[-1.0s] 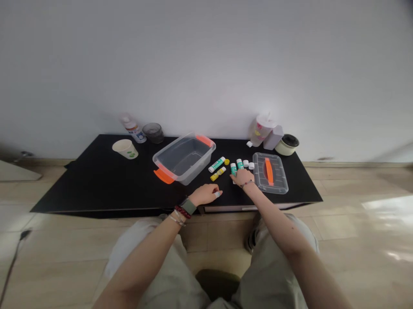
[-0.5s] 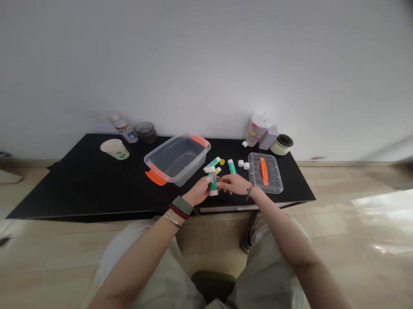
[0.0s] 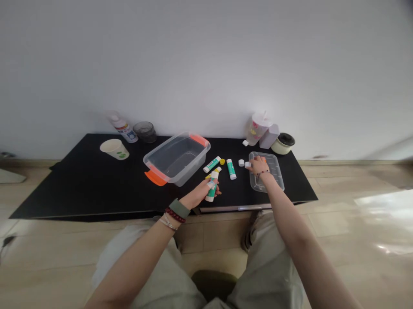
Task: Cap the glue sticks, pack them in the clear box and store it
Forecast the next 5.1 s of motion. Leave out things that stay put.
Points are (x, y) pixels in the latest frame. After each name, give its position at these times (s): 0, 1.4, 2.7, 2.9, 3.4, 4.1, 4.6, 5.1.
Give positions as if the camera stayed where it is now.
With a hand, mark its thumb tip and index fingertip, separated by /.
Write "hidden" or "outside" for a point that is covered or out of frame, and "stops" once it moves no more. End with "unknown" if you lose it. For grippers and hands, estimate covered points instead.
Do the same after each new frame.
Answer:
green and white glue stick: (212, 187) (217, 183) (215, 184) (214, 191) (213, 183) (208, 180) (177, 159) (175, 174)
white glue stick cap: (248, 165) (223, 178) hidden hidden (218, 176) (218, 172) (171, 149) (176, 152)
left hand: (220, 179)/(218, 183) (223, 185)/(222, 184) (222, 184)/(218, 183) (220, 183)/(220, 193) (217, 182)/(214, 184) (213, 180)/(215, 169) (176, 156)/(172, 146) (181, 168)/(176, 163)
right hand: (248, 167)/(250, 163) (220, 170)/(225, 175) (221, 168)/(222, 178) (219, 174)/(222, 182) (217, 169)/(218, 177) (212, 177)/(214, 169) (215, 177)/(212, 164) (217, 175)/(213, 165)

